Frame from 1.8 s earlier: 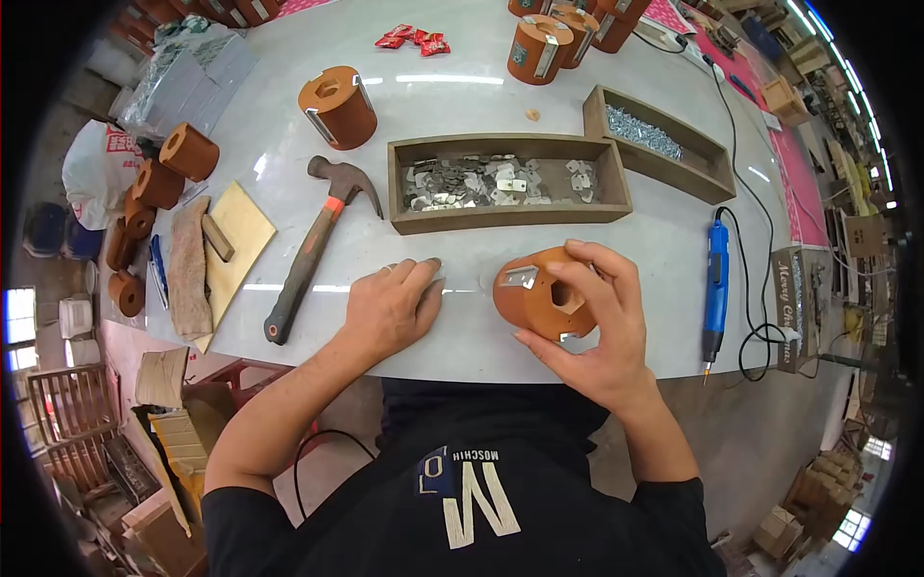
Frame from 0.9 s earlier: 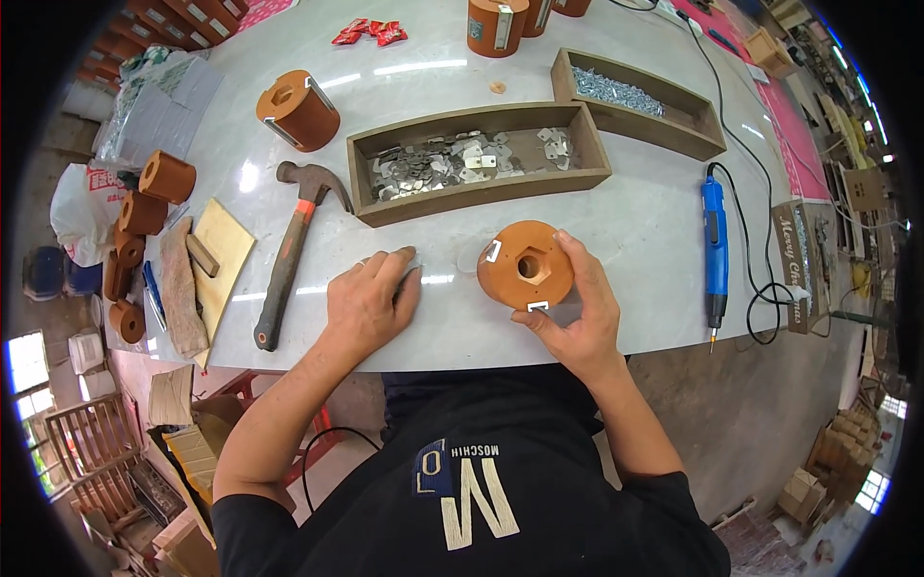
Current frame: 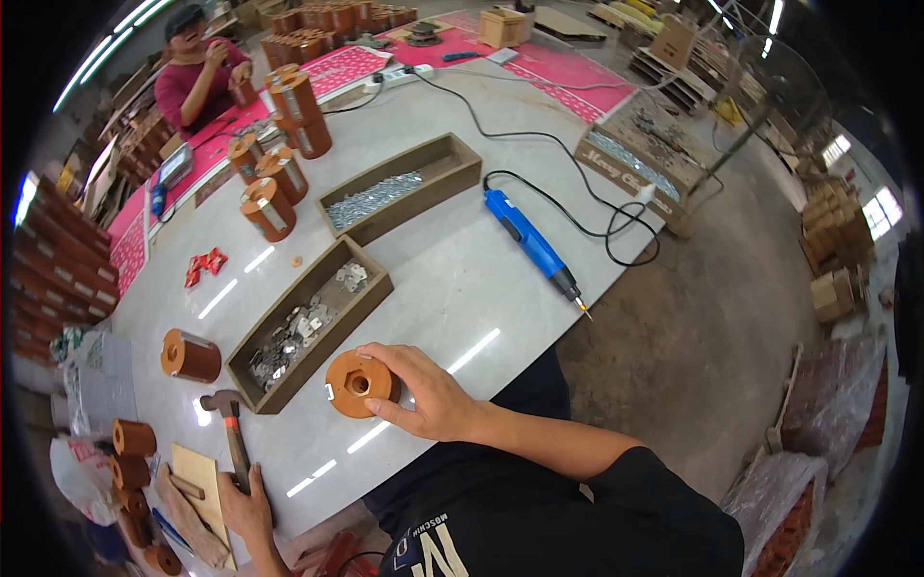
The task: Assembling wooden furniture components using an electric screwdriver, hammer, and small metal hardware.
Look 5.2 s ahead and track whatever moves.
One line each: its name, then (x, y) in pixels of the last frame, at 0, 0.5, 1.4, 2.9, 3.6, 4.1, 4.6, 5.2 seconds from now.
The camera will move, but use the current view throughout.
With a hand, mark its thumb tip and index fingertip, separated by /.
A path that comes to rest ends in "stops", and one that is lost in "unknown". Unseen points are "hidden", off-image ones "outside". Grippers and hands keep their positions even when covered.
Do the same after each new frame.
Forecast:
orange-brown wooden cylinder with metal strips: (361, 384) (368, 386) (427, 365) (655, 158) stops
claw hammer with gray and orange handle: (235, 440) (251, 457) (344, 440) (595, 119) (649, 129) (649, 127) (678, 101) (646, 97)
left hand: (253, 469)/(236, 481) (269, 479)/(261, 500) (383, 494)/(383, 490) (596, 134)/(578, 147) (650, 136)/(648, 119) (653, 135)/(658, 119) (690, 127)/(693, 92) (652, 109)/(645, 91)
right hand: (376, 405)/(367, 349) (375, 412)/(364, 345) (426, 384)/(430, 319) (648, 157)/(670, 138) stops

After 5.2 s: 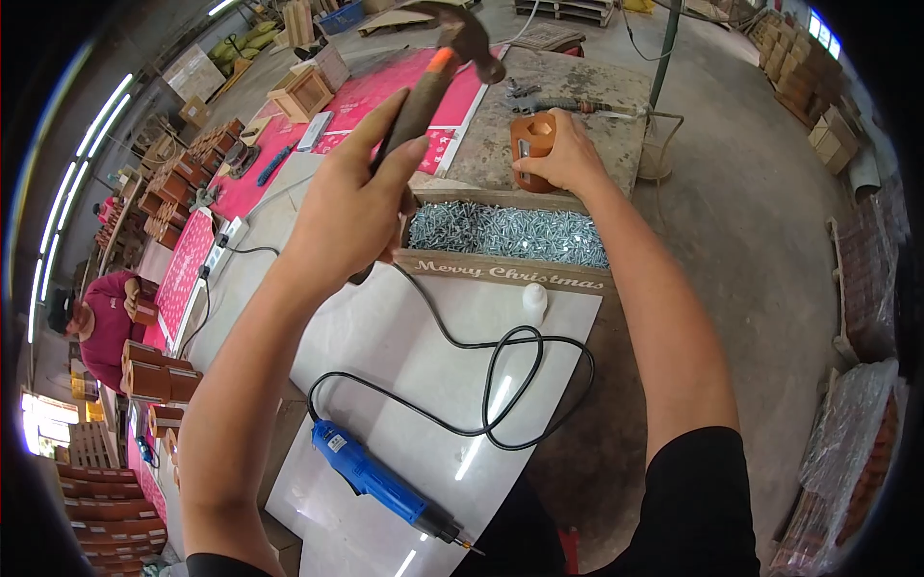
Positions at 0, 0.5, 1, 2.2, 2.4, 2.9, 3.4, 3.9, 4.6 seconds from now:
orange-brown wooden cylinder with metal strips: (534, 151) (532, 153) (529, 148) outside outside outside outside outside outside
claw hammer with gray and orange handle: (416, 113) (354, 228) (459, 141) outside outside outside stops
blue corded electric screwdriver: (383, 483) (383, 483) (383, 483) (383, 483) (383, 483) (383, 483) (383, 483) (396, 442) outside
left hand: (424, 141)/(408, 101) (351, 257)/(352, 235) (457, 173)/(442, 146) outside outside outside outside outside (274, 562)/(272, 558)
right hand: (520, 166)/(551, 113) (520, 161)/(554, 111) (508, 155)/(541, 120) outside outside outside (339, 576)/(328, 547) (393, 470)/(406, 435) outside

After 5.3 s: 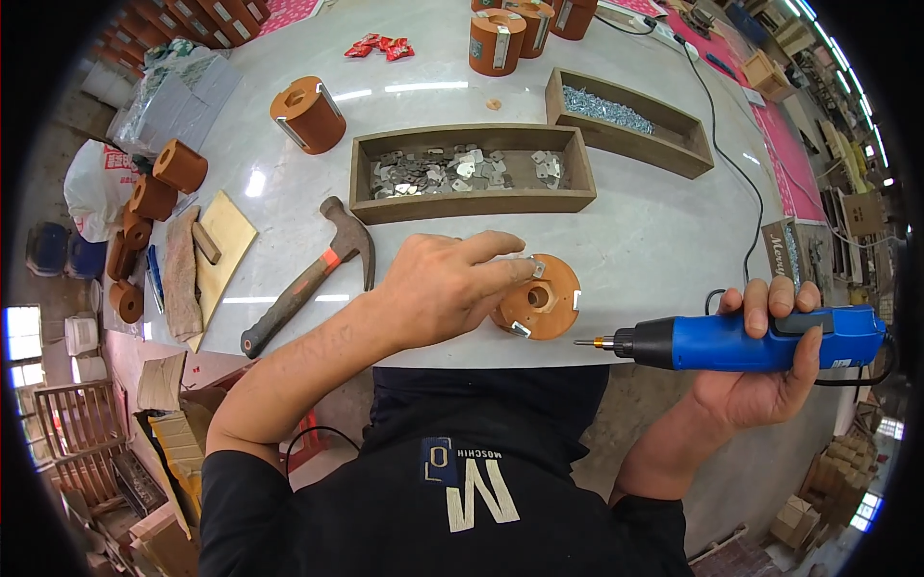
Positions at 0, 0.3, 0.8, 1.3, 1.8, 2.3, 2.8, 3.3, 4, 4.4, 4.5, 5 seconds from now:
blue corded electric screwdriver: (744, 342) (753, 324) (736, 278) (741, 298) (728, 294) (739, 307) (736, 307) (736, 299) (759, 307) (759, 294) (753, 286) (744, 268)
small silver screw: hidden hidden hidden hidden hidden (524, 308) (530, 313) (529, 316) (544, 308) (535, 295) (529, 292) (517, 289)
left hand: (503, 288)/(521, 270) (524, 277)/(527, 245) (527, 264)/(523, 253) (404, 161)/(504, 202) (443, 199)/(539, 216) (531, 323)/(527, 301) (530, 313)/(513, 307) (532, 316)/(518, 311) (531, 260)/(519, 254) (540, 252)/(518, 257) (541, 253)/(518, 258) (537, 264)/(511, 260)
right hand: (817, 339)/(805, 296) (833, 318)/(823, 273) (798, 256)/(785, 226) (847, 292)/(838, 235) (839, 274)/(821, 212) (845, 293)/(833, 243) (838, 287)/(826, 242) (828, 274)/(814, 224) (852, 284)/(840, 236) (826, 259)/(812, 209) (819, 246)/(807, 198) (786, 218)/(784, 173)

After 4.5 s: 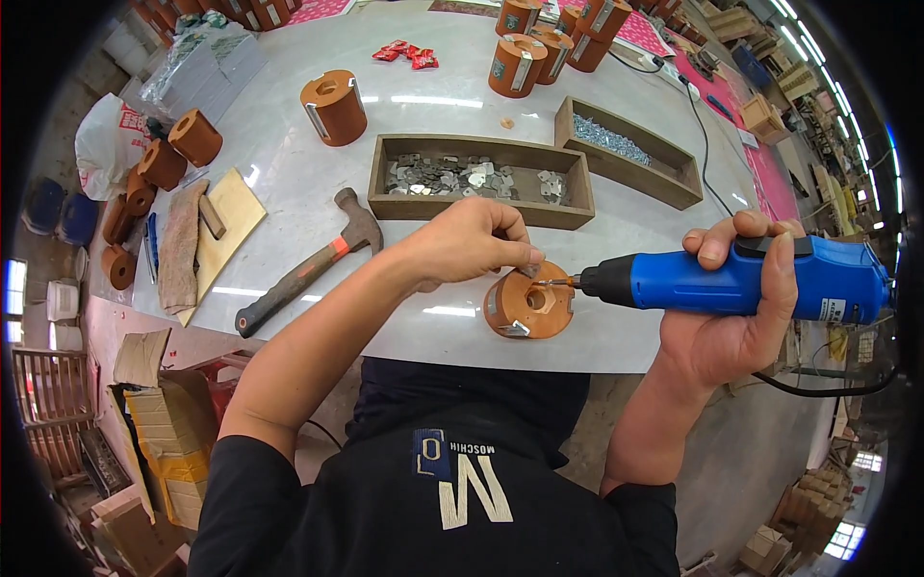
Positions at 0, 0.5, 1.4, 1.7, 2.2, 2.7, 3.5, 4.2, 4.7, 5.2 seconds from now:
orange-brown wooden cylinder with metal strips: (530, 300) (530, 300) (530, 300) (530, 300) (530, 300) (530, 300) (530, 300) (530, 301) (505, 294) (550, 281)
blue corded electric screwdriver: (733, 281) (727, 264) (728, 227) (723, 207) (713, 191) (709, 199) (706, 188) (698, 167) (752, 261) (713, 272)
small silver metal plate: (530, 270) (530, 277) (533, 275) (534, 276) (531, 276) (529, 276) (529, 276) (527, 269) (525, 265) (583, 266)
left hand: (544, 259)/(522, 263) (538, 270)/(514, 265) (534, 266)/(513, 264) (533, 266)/(514, 265) (532, 266)/(515, 265) (530, 265)/(515, 265) (535, 262)/(516, 264) (524, 255)/(523, 260) (485, 337)/(496, 248) (504, 321)/(517, 210)
right hand: (789, 251)/(780, 215) (761, 226)/(761, 194) (697, 184)/(708, 149) (667, 164)/(682, 131) (642, 150)/(664, 118) (641, 154)/(665, 130) (607, 165)/(637, 134) (555, 182)/(581, 148) (725, 230)/(730, 215) (695, 243)/(697, 247)

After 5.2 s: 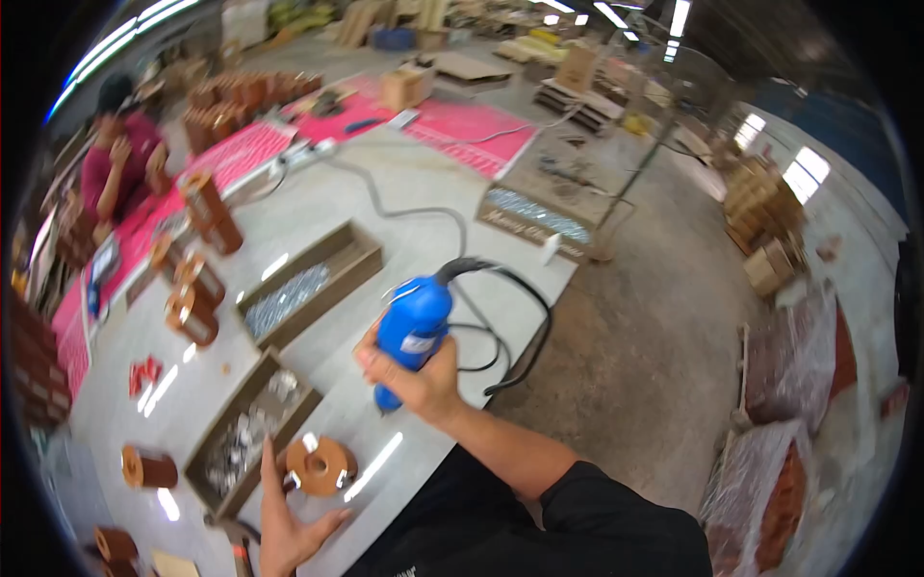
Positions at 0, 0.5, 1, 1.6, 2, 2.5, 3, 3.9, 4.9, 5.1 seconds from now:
blue corded electric screwdriver: (410, 339) (382, 214) (335, 216) (440, 229) (448, 292) (441, 338) (445, 342) (394, 335) (378, 351) (373, 353)
small silver screw: hidden hidden hidden (344, 332) (343, 389) (345, 446) (349, 450) hidden hidden hidden
left hand: (346, 505)/(277, 435) (339, 494)/(311, 423) (253, 436)/(243, 423) (233, 429)/(232, 437) (282, 493)/(277, 499) (337, 482)/(327, 487) (331, 467)/(325, 468) (288, 486)/(314, 486) (326, 510)/(318, 498) (325, 511)/(318, 502)
right hand: (369, 347)/(378, 340) (356, 190)/(373, 178) (300, 203)/(313, 203) (404, 201)/(414, 196) (445, 248)/(436, 239) (463, 270)/(452, 263) (467, 279)/(450, 270) (352, 323)/(344, 300) (327, 351)/(320, 329) (326, 357)/(318, 333)

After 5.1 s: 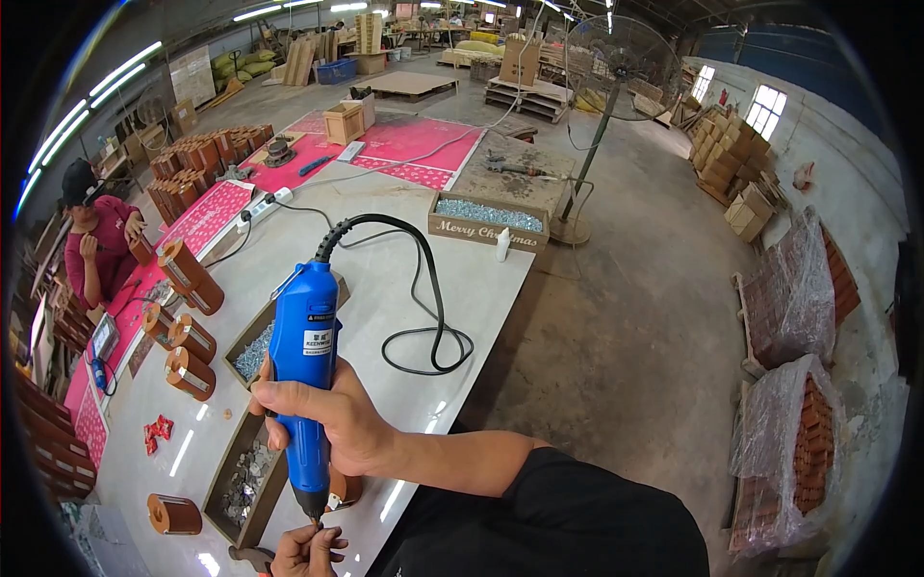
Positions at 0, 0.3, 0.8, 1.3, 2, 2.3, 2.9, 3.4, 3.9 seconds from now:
blue corded electric screwdriver: (306, 379) (309, 377) (305, 375) (323, 381) (344, 397) (322, 400) (256, 417) (215, 430) (213, 432)
left hand: (324, 531)/(317, 524) (324, 531)/(324, 532) (322, 528)/(320, 530) (320, 524)/(314, 525) (306, 490)/(305, 489) (303, 481)/(305, 486) stops
right hand: (266, 388)/(264, 372) (268, 383)/(265, 367) (265, 377)/(264, 366) (279, 378)/(282, 372) (341, 339)/(319, 327) (307, 355)/(288, 333) (229, 412)/(220, 382) (199, 452)/(188, 423) (200, 459)/(187, 427)

